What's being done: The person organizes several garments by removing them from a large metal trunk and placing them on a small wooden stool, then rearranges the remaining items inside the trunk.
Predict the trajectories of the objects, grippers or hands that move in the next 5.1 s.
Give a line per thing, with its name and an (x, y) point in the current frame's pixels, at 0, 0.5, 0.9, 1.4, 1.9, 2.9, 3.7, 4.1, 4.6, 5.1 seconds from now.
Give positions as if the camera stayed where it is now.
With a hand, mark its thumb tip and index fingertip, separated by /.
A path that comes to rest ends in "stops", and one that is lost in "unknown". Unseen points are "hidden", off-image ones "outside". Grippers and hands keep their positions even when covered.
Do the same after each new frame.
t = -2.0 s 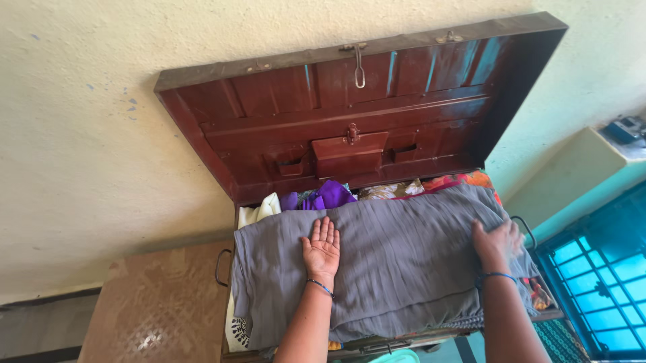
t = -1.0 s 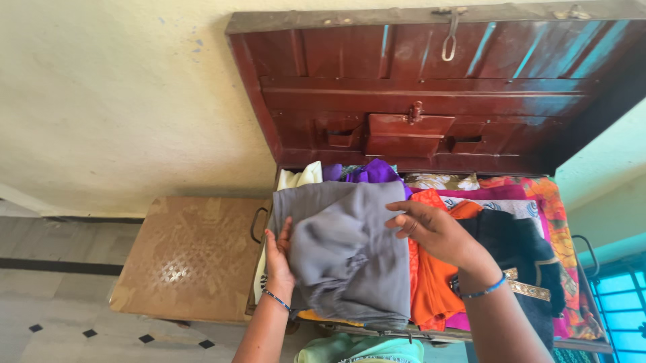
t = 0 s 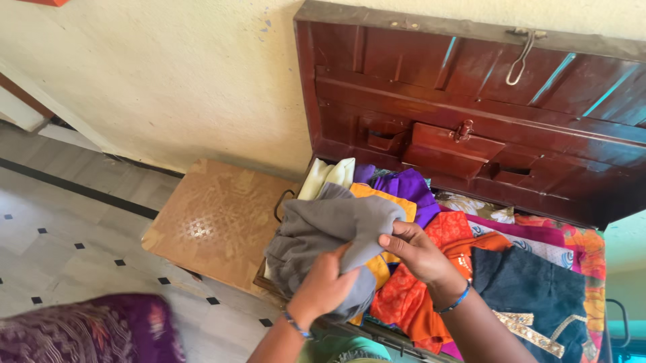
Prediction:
grey cloth: (328, 247) (295, 243) (182, 199) (237, 211) stops
dark blouse with gold trim: (530, 297) (530, 297) (530, 297) (530, 297) (530, 297) (530, 297) (509, 266) (525, 279) (490, 252) (477, 230)
plain orange blouse: (454, 287) (454, 287) (454, 287) (454, 287) (454, 287) (454, 287) (454, 287) (454, 287) (454, 255) (493, 270)
left hand: (355, 269)/(359, 248) (249, 234)/(263, 217) (129, 172)/(140, 166) (227, 195)/(230, 193) (331, 229)/(324, 212) (299, 236)/(308, 233) (371, 279)/(386, 250) stops
right hand: (382, 236)/(371, 235) (381, 233)/(377, 230) (396, 228)/(393, 225) (395, 232)/(392, 230) (391, 238)/(389, 236) (428, 286)/(451, 266) (495, 348)/(512, 323) (536, 339)/(534, 322) (459, 316)/(482, 298) (422, 297)/(461, 278)

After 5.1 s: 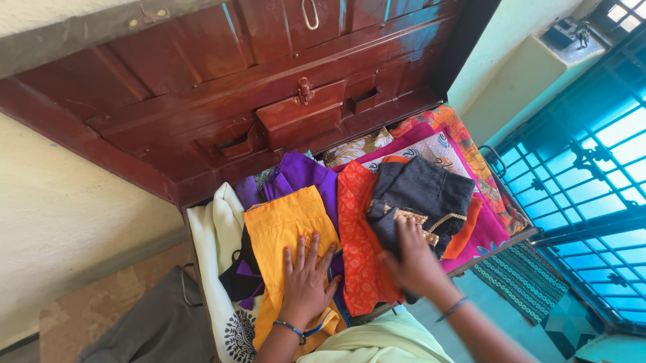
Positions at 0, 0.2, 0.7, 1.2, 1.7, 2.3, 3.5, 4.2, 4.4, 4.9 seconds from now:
dark blouse with gold trim: (419, 207) (420, 201) (561, 264) (584, 277) (594, 277) (596, 242) (450, 194) (459, 224) stops
plain orange blouse: (456, 232) (458, 231) (525, 201) (550, 215) (565, 218) (587, 182) (494, 204) (450, 289) stops
orange-red patterned blouse: (363, 242) (363, 242) (386, 223) (404, 221) (396, 214) (397, 218) (359, 255) (361, 268) (359, 265) (340, 199)
left hand: (339, 279)/(333, 243) (342, 278)/(335, 244) (396, 301)/(402, 264) (405, 228)/(401, 235) (424, 262)/(432, 261) (399, 236)/(401, 238) (331, 217)/(327, 206) (276, 277)/(288, 264) (271, 266)/(266, 261) (296, 297)/(304, 277)
right hand: (389, 256)/(404, 216) (393, 253)/(400, 212) (576, 237)/(574, 225) (609, 241)/(593, 229) (611, 248)/(602, 231) (612, 204)/(610, 181) (412, 218)/(401, 193) (435, 228)/(424, 214) (418, 217)/(418, 196) (442, 216)/(430, 210)

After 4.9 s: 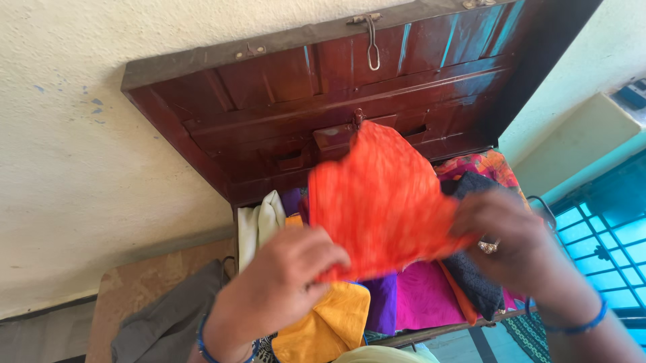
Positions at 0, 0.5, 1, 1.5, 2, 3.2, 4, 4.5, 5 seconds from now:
orange-red patterned blouse: (382, 207) (388, 256) (391, 234) (398, 225) (515, 241) (489, 231) stops
yellow blouse with blue trim: (325, 313) (325, 313) (325, 313) (325, 313) (325, 313) (313, 293) (391, 227) outside (489, 247)
purple blouse: (382, 300) (382, 300) (382, 300) (382, 300) (382, 300) (382, 300) (382, 300) (382, 300) (354, 254)
left hand: (329, 283)/(340, 266) (382, 325)/(389, 306) (347, 226)/(372, 242) (371, 243)/(368, 223) (354, 237)/(347, 214) (287, 302)/(281, 298) (282, 262)/(296, 260) (352, 264)/(342, 242) (331, 236)/(316, 233)
right hand: (474, 244)/(462, 235) (391, 341)/(379, 319) (400, 282)/(390, 279) (386, 274)/(400, 242) (566, 232)/(544, 238) (348, 308)/(337, 281) (452, 222)/(430, 212) (597, 202)/(610, 164) (523, 255)/(512, 234)

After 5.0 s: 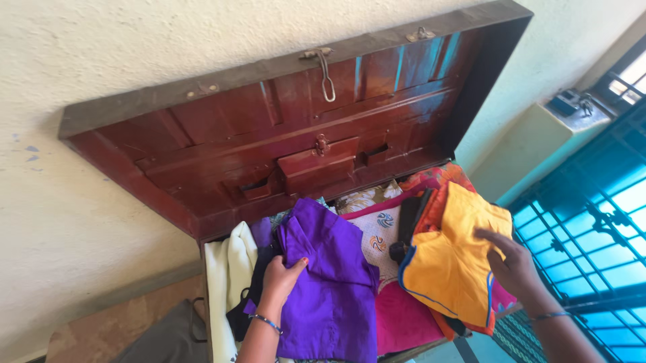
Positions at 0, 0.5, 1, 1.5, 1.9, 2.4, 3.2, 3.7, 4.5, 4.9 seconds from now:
dark blouse with gold trim: (406, 230) (406, 230) (406, 230) (406, 230) (406, 230) (406, 230) (406, 230) (406, 230) (406, 230) (409, 200)
plain orange blouse: (444, 326) (444, 326) (444, 326) (444, 326) (444, 326) (444, 326) (444, 326) (444, 326) (447, 315) (449, 309)
yellow blouse with blue trim: (459, 252) (432, 301) (432, 301) (432, 301) (432, 301) (432, 301) (432, 301) (432, 301) (432, 301) (440, 283)
purple blouse: (328, 282) (345, 275) (537, 147) (460, 231) (422, 257) (422, 257) (422, 257) (422, 257) (422, 257) (447, 232)
black blouse with strings: (252, 294) (252, 294) (252, 294) (252, 294) (252, 294) (281, 272) (305, 281) (493, 174) (462, 229) (469, 224)
left hand: (306, 260)/(291, 258) (328, 269)/(335, 256) (331, 262)/(324, 238) (333, 272)/(324, 246) (333, 273)/(325, 247) (257, 309)/(258, 284) (304, 286)/(299, 266) (340, 285)/(331, 259) (347, 291)/(340, 264) (347, 289)/(340, 263)
right hand: (492, 255)/(479, 236) (431, 237)/(434, 203) (543, 147)/(560, 131) (436, 297)/(421, 268) (454, 226)/(469, 203) (442, 234)/(449, 214) (324, 281)/(322, 270) (569, 132)/(548, 118) (441, 308)/(440, 257) (469, 294)/(450, 253)

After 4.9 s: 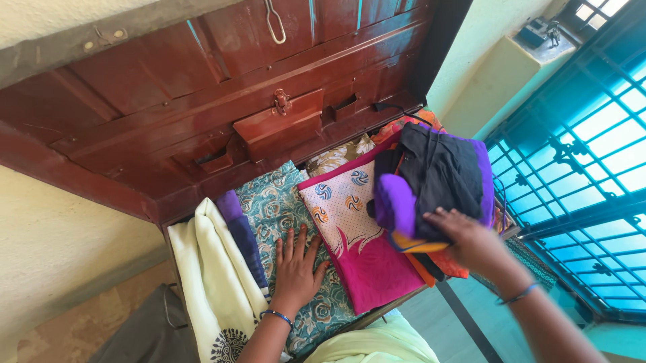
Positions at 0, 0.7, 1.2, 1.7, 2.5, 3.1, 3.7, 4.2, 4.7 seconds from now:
dark blouse with gold trim: (386, 166) (372, 179) outside outside outside outside (144, 315) outside outside
plain orange blouse: (429, 267) (401, 217) outside outside outside outside (163, 308) (127, 326) (127, 326)
yellow blouse with blue trim: (419, 244) (412, 170) (252, 336) outside outside outside (124, 321) (120, 318) (120, 318)
purple blouse: (429, 197) (357, 140) outside outside outside outside outside outside outside
black blouse with strings: (442, 179) hidden hidden hidden hidden outside outside outside outside
left hand: (327, 261)/(317, 235) (340, 281)/(287, 219) outside outside outside outside outside/(185, 358) (157, 326)/(140, 315) (257, 277)/(236, 257)
right hand: (446, 248)/(425, 211) (451, 200)/(429, 171) (309, 275)/(285, 281) (243, 272)/(230, 253) (247, 268)/(237, 250) (247, 268)/(238, 250) (250, 268)/(240, 250) (237, 272)/(224, 254) (258, 245)/(249, 241)

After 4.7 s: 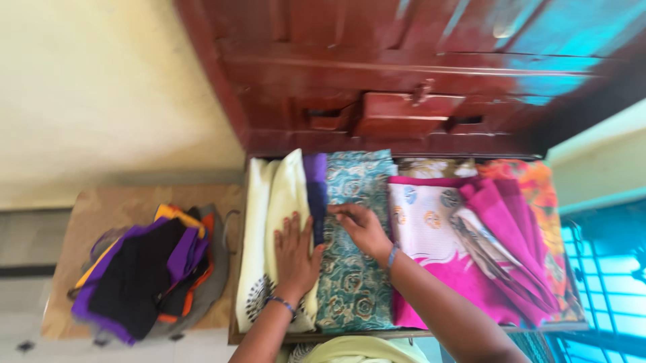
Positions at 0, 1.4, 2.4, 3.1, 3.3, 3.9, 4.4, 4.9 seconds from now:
pink and white saree: (469, 252) (523, 251) (352, 279) (84, 350) (93, 332) (115, 285) (13, 322) (13, 322)
cream and blue folded sarees: (280, 240) (280, 240) (280, 240) (280, 240) (280, 240) (280, 240) (280, 240) (282, 223)
left hand: (323, 243)/(309, 217) (365, 255)/(360, 228) (335, 272)/(348, 256) (134, 318)/(124, 312) (92, 325)/(67, 327) (212, 291)/(189, 270) (325, 309)/(295, 264) (273, 264)/(273, 254)
right hand: (336, 215)/(329, 208) (565, 301)/(575, 292) (404, 261)/(382, 241) (327, 240)/(320, 216) (328, 239)/(320, 215) (327, 239)/(319, 215) (329, 238)/(322, 219) (331, 236)/(325, 222)

